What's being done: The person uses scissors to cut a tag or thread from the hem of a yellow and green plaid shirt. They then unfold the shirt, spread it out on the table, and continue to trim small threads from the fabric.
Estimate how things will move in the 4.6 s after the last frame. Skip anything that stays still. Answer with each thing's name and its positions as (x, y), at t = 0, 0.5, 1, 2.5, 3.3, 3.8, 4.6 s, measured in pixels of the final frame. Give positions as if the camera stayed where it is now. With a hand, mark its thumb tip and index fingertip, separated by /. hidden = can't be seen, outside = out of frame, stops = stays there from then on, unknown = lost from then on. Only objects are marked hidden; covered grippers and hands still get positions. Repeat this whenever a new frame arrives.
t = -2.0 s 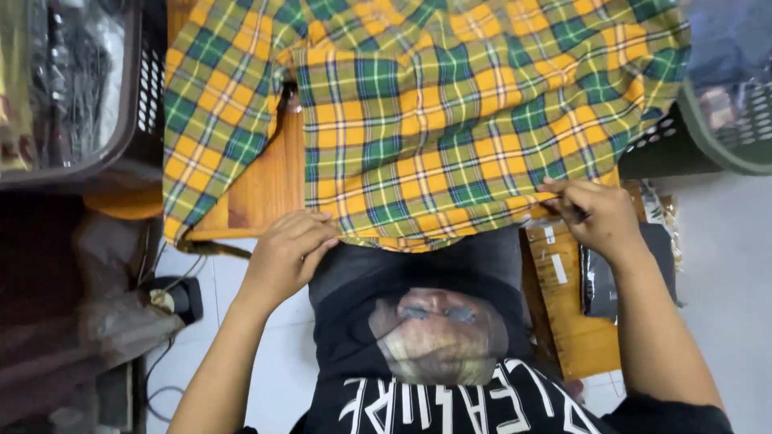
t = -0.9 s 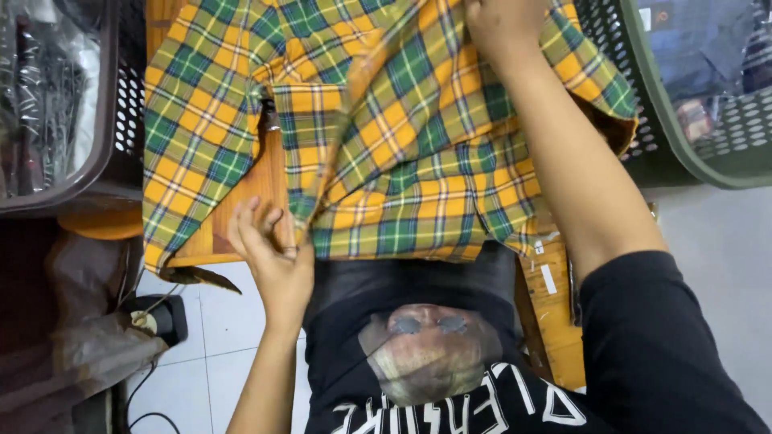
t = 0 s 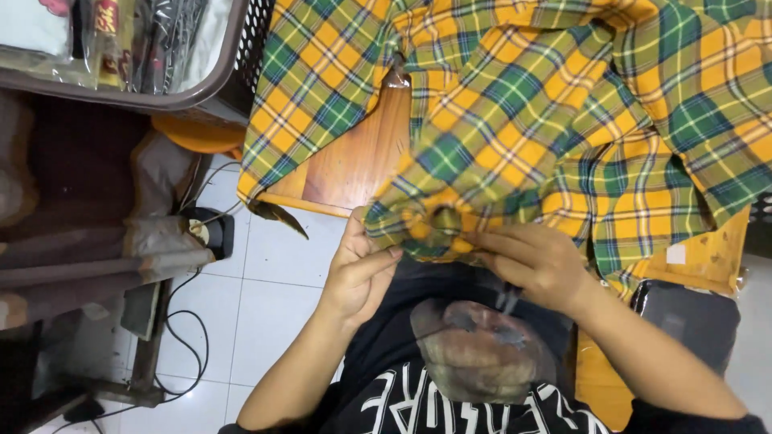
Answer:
yellow and green plaid shirt: (513, 121) (518, 129) (524, 129) (527, 150) (526, 154) (524, 155) (517, 155)
small black thread snips: (508, 295) (531, 309) (524, 314) hidden (558, 355) (592, 358) (589, 365)
left hand: (401, 254)/(382, 220) (409, 252)/(406, 236) (416, 264)/(408, 278) (394, 240)/(406, 229) (345, 223)/(344, 196) (358, 227)/(334, 203) (357, 222)/(339, 193)
right hand: (475, 247)/(496, 263) (487, 271)/(521, 292) (490, 282)/(527, 302) (460, 294)/(500, 305) (556, 300)/(558, 325) (604, 295)/(600, 336) (577, 291)/(582, 341)

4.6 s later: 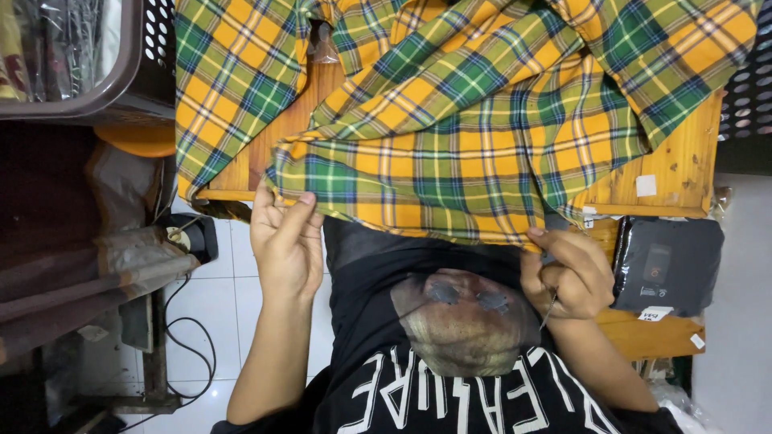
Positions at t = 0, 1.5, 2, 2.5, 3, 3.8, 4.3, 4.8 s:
small black thread snips: (549, 309) (564, 317) (573, 322) (564, 320) (550, 286) (575, 305) (551, 306) (555, 272)
left hand: (302, 201)/(281, 174) (473, 265)/(472, 255) (497, 263)/(483, 282) (495, 259)/(475, 286) (480, 267)/(474, 278) (510, 269)/(499, 271) (500, 269)/(489, 283) (486, 272)/(472, 279)
right hand: (530, 236)/(543, 286) (530, 247)/(556, 298) (506, 256)/(551, 312) (504, 254)/(545, 310) (604, 300)/(538, 279) (510, 263)/(517, 256) (509, 262)/(508, 264) (514, 255)/(505, 260)

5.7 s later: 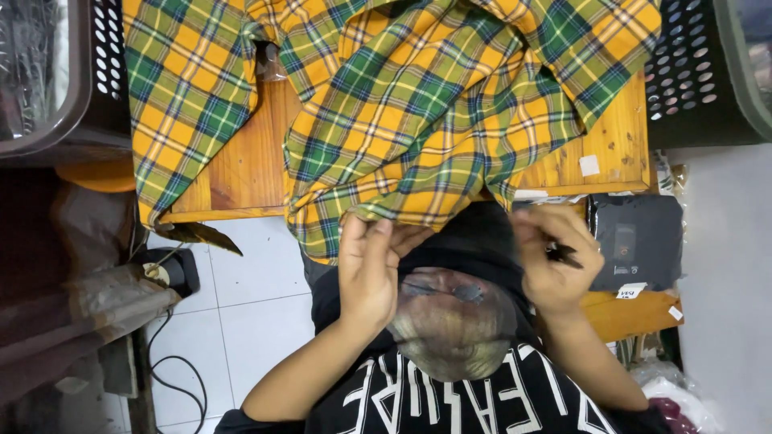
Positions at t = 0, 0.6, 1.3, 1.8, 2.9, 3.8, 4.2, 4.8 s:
small black thread snips: (562, 256) (471, 246) (501, 289) (514, 267) (511, 238) (506, 237) (498, 276) (471, 280)
left hand: (385, 219)/(389, 213) (373, 215)/(385, 210) (453, 232)/(461, 243) (434, 214)/(455, 213) (408, 207)/(425, 204) (406, 208)/(425, 206) (443, 224)/(461, 235) (440, 212)/(442, 214)
right hand: (508, 226)/(516, 226) (452, 212)/(462, 215) (490, 231)/(478, 233) (482, 231)/(499, 232) (486, 208)/(503, 201) (494, 203)/(492, 201) (478, 241)/(467, 241) (463, 249)/(457, 242)

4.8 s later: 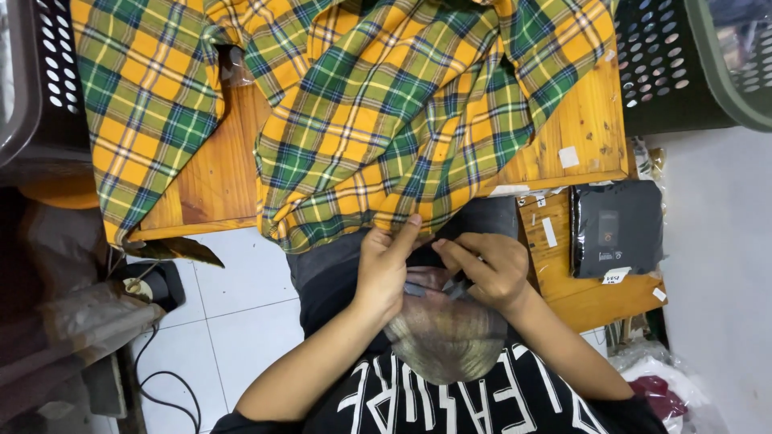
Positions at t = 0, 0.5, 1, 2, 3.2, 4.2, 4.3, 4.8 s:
small black thread snips: (456, 281) (459, 282) (480, 215) (477, 197) (507, 189) (510, 170) stops
left hand: (422, 213)/(424, 214) (413, 214)/(416, 215) (419, 214)/(422, 211) (420, 216)/(423, 205) (462, 242)/(459, 222) (454, 189)/(455, 155) stops
right hand: (447, 251)/(440, 243) (445, 238)/(445, 240) (444, 199)/(456, 189) (457, 178)/(456, 182) (485, 173)/(484, 178) (488, 161)/(483, 166) stops

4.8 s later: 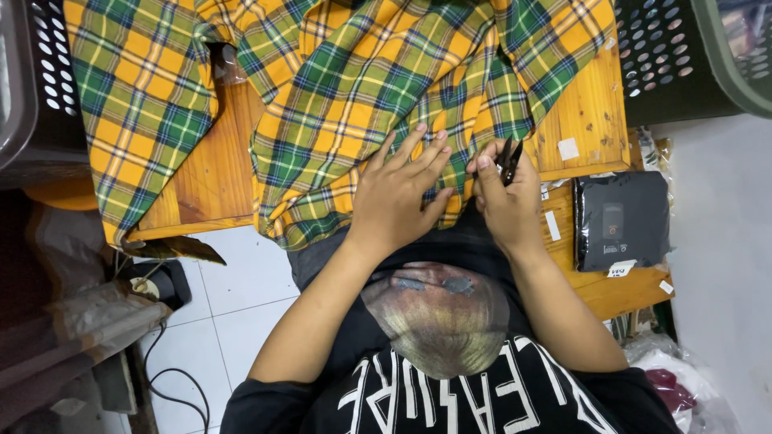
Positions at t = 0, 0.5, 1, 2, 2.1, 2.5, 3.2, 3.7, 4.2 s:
small black thread snips: (508, 163) (510, 161) (515, 160) (527, 199) (478, 229) (472, 252) (501, 221) (503, 205) (503, 206)
right hand: (483, 155)/(481, 157) (485, 152)/(481, 155) (490, 153)/(486, 153) (482, 183)/(502, 180) (446, 218)/(471, 212) (460, 226)/(454, 218) (470, 203)/(479, 189) (485, 187)/(483, 186) (479, 187)/(482, 187)

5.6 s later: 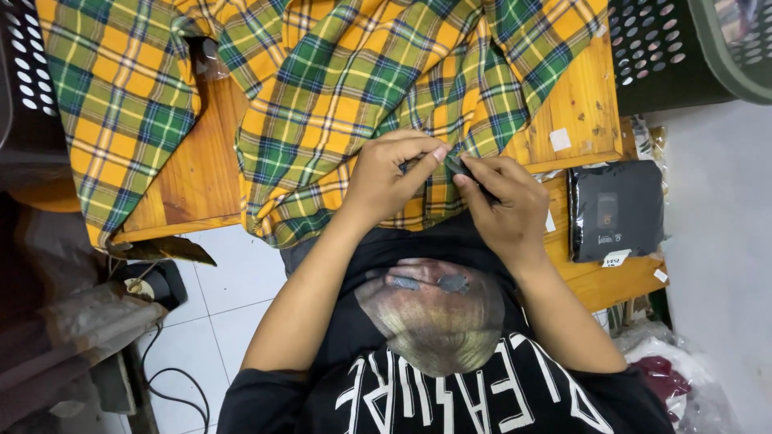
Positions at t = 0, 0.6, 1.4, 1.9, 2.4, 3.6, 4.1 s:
yellow and green plaid shirt: (340, 101) (336, 101) (336, 98) (339, 94) (326, 95) (321, 83) (328, 84)
small black thread snips: (473, 180) (470, 181) (465, 178) (506, 191) (471, 211) (617, 140) (547, 184)
left hand: (442, 151)/(452, 146) (440, 152)/(450, 149) (440, 152)/(450, 150) (440, 155)/(445, 148) (378, 152)/(380, 155) (357, 152)/(356, 152) (394, 163)/(393, 156)
right hand: (456, 174)/(462, 159) (455, 172)/(457, 158) (454, 170)/(456, 161) (476, 177)/(490, 156) (465, 201)/(456, 190) (578, 131)/(591, 160) (531, 136)/(533, 175)

